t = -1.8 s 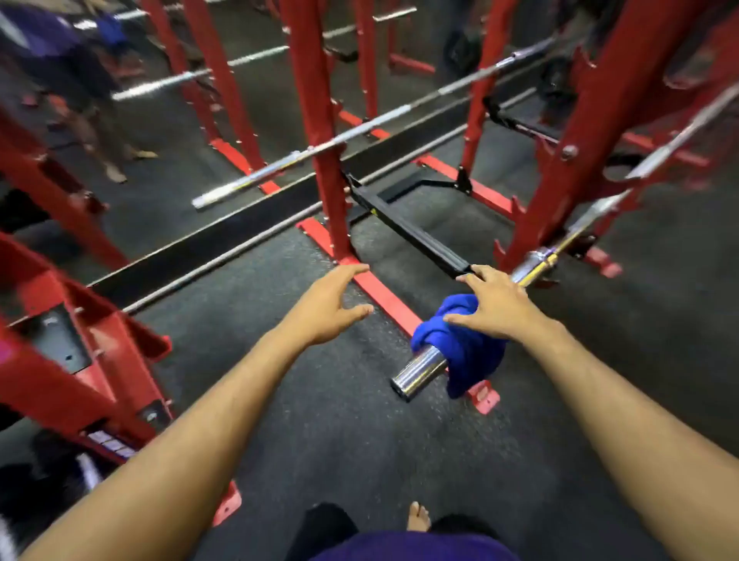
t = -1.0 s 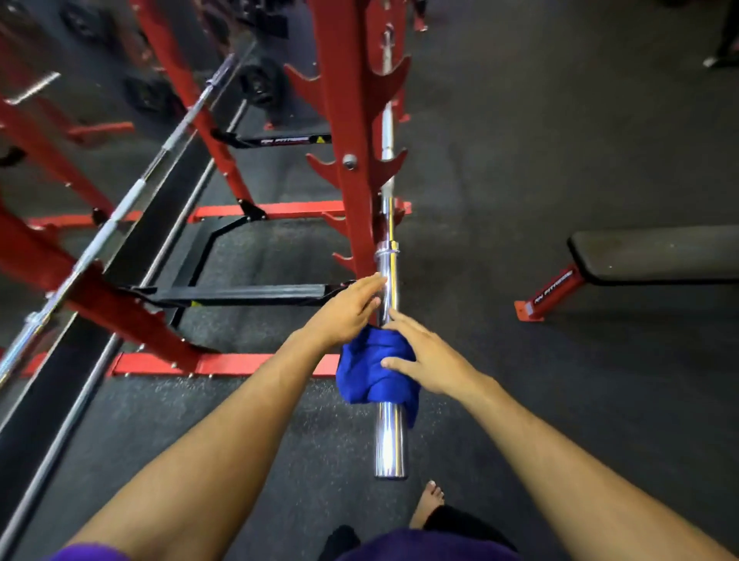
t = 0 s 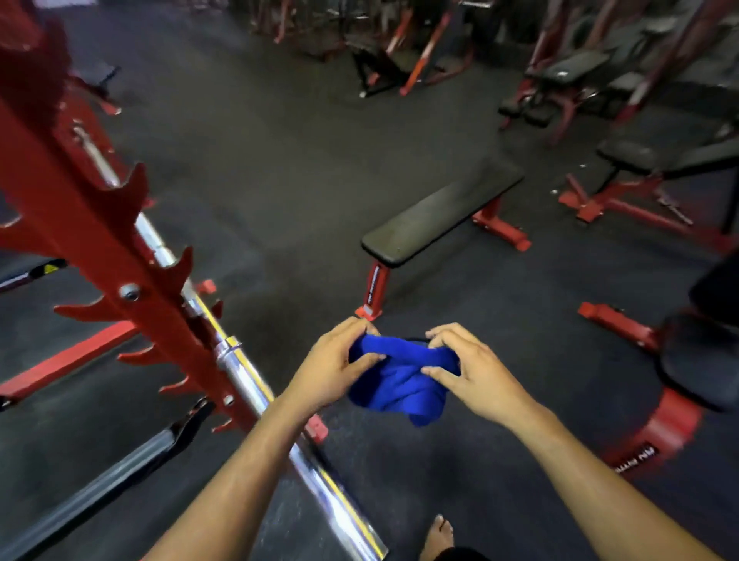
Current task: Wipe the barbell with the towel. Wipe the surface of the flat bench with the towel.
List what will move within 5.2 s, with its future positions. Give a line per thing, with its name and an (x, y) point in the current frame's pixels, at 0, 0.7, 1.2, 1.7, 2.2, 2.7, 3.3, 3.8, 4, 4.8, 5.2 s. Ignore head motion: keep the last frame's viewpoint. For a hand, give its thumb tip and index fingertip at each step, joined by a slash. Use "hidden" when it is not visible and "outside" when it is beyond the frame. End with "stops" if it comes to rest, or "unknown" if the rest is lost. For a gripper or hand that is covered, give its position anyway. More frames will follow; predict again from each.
blue towel with black trim: (403, 377) (473, 297) (485, 221) (520, 224) (537, 162) (531, 140) (557, 118) (572, 121) (558, 125) (566, 122) (599, 84)
left hand: (380, 355)/(373, 351) (480, 228)/(488, 220) (465, 179)/(470, 177) (507, 187)/(519, 182) (530, 135)/(540, 129) (519, 108)/(527, 104) (549, 81)/(548, 75) (560, 91)/(563, 96) (560, 81)/(563, 84) (560, 88)/(566, 85) (579, 61)/(586, 51)
right hand: (425, 370)/(430, 361) (525, 278)/(531, 282) (544, 196)/(523, 194) (551, 161)/(541, 158) (550, 113)/(544, 114) (566, 100)/(561, 101) (587, 78)/(594, 71) (601, 72)/(597, 76) (599, 83)/(600, 91) (589, 93)/(600, 89) (619, 57)/(622, 48)

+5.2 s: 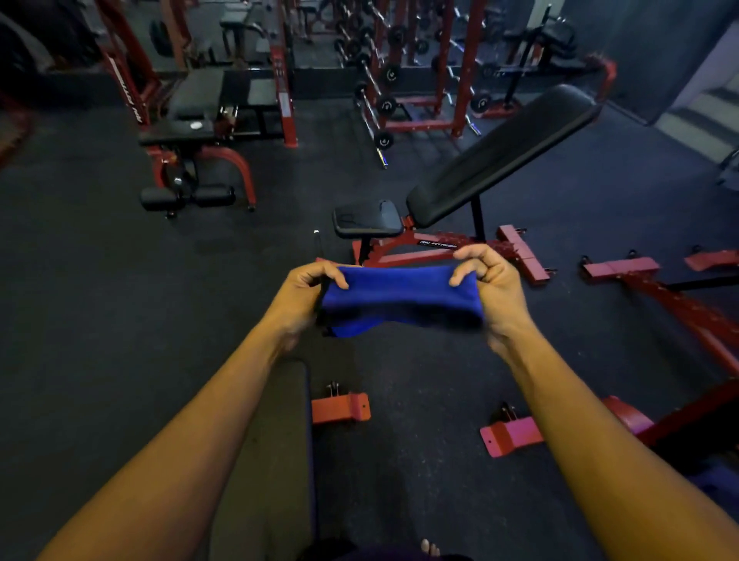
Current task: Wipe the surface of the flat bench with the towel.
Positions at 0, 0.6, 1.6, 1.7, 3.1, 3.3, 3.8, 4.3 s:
blue towel with black trim: (401, 297) (374, 325) (309, 353) (303, 353) (248, 360) (227, 368) (263, 355) (284, 342)
left hand: (337, 292)/(352, 286) (321, 315)/(321, 304) (255, 402)/(245, 389) (262, 407)/(252, 390) stops
right hand: (447, 278)/(449, 264) (420, 303)/(404, 294) (307, 346)/(309, 337) (300, 347)/(302, 339) (244, 365)/(239, 362) (232, 370)/(227, 366) (262, 360)/(260, 357) (284, 339)/(285, 333)

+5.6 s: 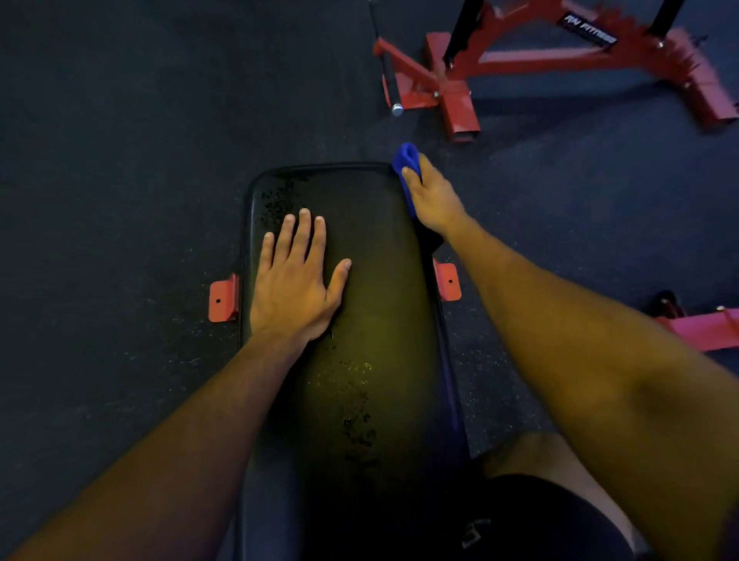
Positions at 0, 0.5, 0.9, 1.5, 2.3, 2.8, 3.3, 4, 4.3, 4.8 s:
blue towel with black trim: (409, 179) (439, 286) (415, 183) (446, 345) (456, 400) (454, 369) (442, 296) (350, 166) (361, 182) (306, 197)
left hand: (342, 257)/(314, 217) (343, 258)/(314, 217) (340, 257)/(313, 217) (343, 262)/(315, 222) (343, 260)/(315, 220) (342, 260)/(314, 221) (339, 258)/(312, 220) (313, 322)/(291, 279) stops
right hand: (408, 171)/(409, 159) (433, 279)/(433, 256) (414, 188)/(418, 177) (444, 347)/(451, 311) (449, 403)/(458, 360) (449, 380)/(449, 357) (440, 311)/(442, 293) (321, 181)/(335, 151) (341, 199)/(348, 171) (284, 220)/(273, 190)

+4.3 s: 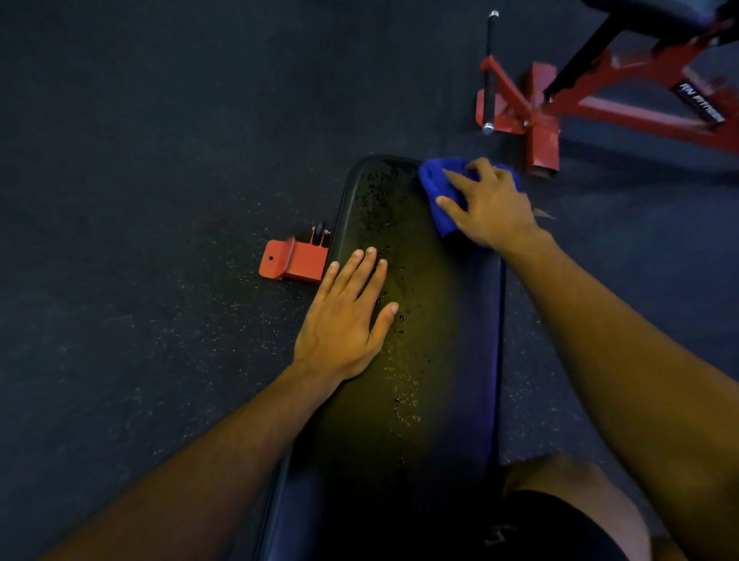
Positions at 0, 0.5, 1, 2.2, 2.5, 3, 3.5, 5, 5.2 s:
blue towel with black trim: (462, 192) (410, 192) (433, 177) (496, 215) (490, 267) (478, 245) (483, 319) (418, 264) (389, 260)
left hand: (390, 303)/(378, 260) (390, 304)/(379, 260) (392, 302)/(380, 259) (389, 304)/(379, 262) (387, 322)/(377, 273) (373, 358)/(364, 307) (370, 358)/(364, 306) (358, 475)/(357, 410) (356, 469)/(354, 407)
right hand: (441, 202)/(451, 179) (385, 206)/(381, 177) (400, 179)/(403, 157) (491, 223)/(487, 201) (480, 269)/(483, 240) (454, 250)/(463, 222) (471, 322)/(476, 291) (394, 286)/(393, 250) (355, 270)/(356, 236)

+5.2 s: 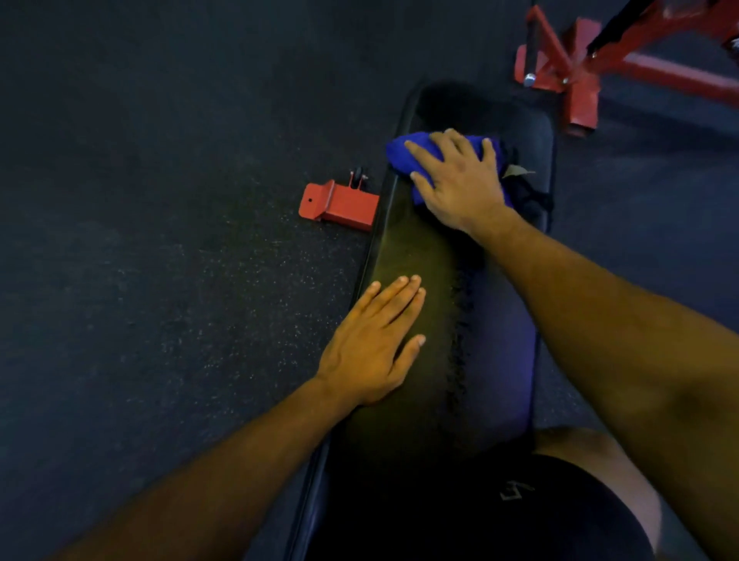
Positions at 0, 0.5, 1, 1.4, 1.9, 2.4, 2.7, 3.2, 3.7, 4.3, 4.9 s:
blue towel with black trim: (450, 165) (429, 201) (444, 130) (442, 166) (519, 262) (475, 248) (469, 307) (452, 257) (516, 287) (519, 433) (476, 457)
left hand: (419, 334)/(416, 288) (416, 333)/(415, 288) (417, 332)/(416, 287) (417, 333)/(416, 288) (429, 346)/(418, 296) (401, 383)/(395, 337) (396, 384)/(395, 339) (396, 381)/(395, 339) (396, 382)/(397, 338) (421, 297)/(422, 260) (427, 282)/(442, 248)
right hand: (419, 172)/(419, 144) (404, 231)/(392, 203) (413, 143)/(410, 118) (417, 177)/(409, 151) (490, 273)/(491, 237) (432, 249)/(438, 213) (436, 323)/(431, 285) (419, 272)/(417, 233) (482, 286)/(482, 251) (478, 432)/(495, 381) (430, 476)/(431, 415)

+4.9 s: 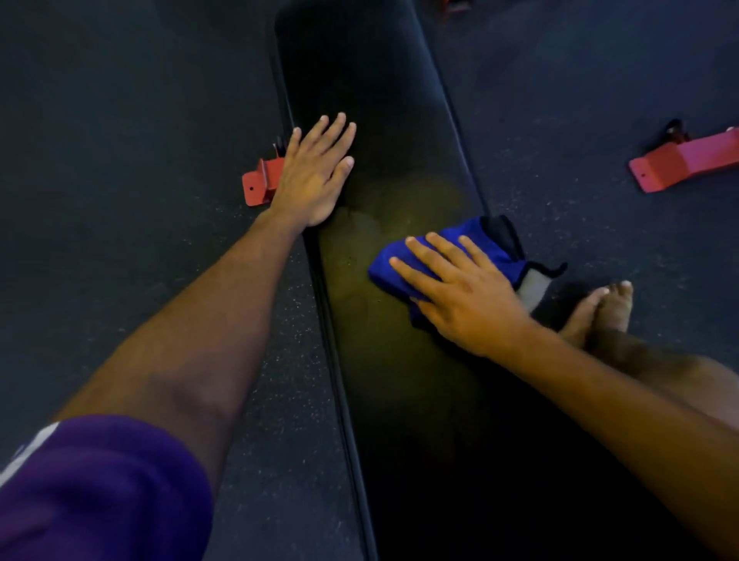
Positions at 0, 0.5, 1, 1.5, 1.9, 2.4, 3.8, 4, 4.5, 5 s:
blue towel with black trim: (450, 270) (422, 237) (457, 203) (397, 212) (410, 257) (396, 262) (497, 297) (494, 287) (488, 293) (471, 319)
left hand: (348, 161)/(349, 129) (347, 160)/(348, 129) (348, 162)/(349, 133) (329, 150)/(333, 119) (326, 148)/(331, 119) (324, 146)/(331, 119) (368, 232)/(356, 200) (368, 233)/(356, 201) (366, 235)/(357, 202) (352, 238)/(356, 203)
right hand: (420, 303)/(401, 261) (396, 270)/(380, 230) (421, 214)/(417, 180) (351, 231)/(342, 195) (379, 277)/(358, 246) (370, 305)/(339, 275) (461, 310)/(447, 269) (463, 301)/(452, 261) (456, 304)/(447, 263) (421, 325)/(422, 283)

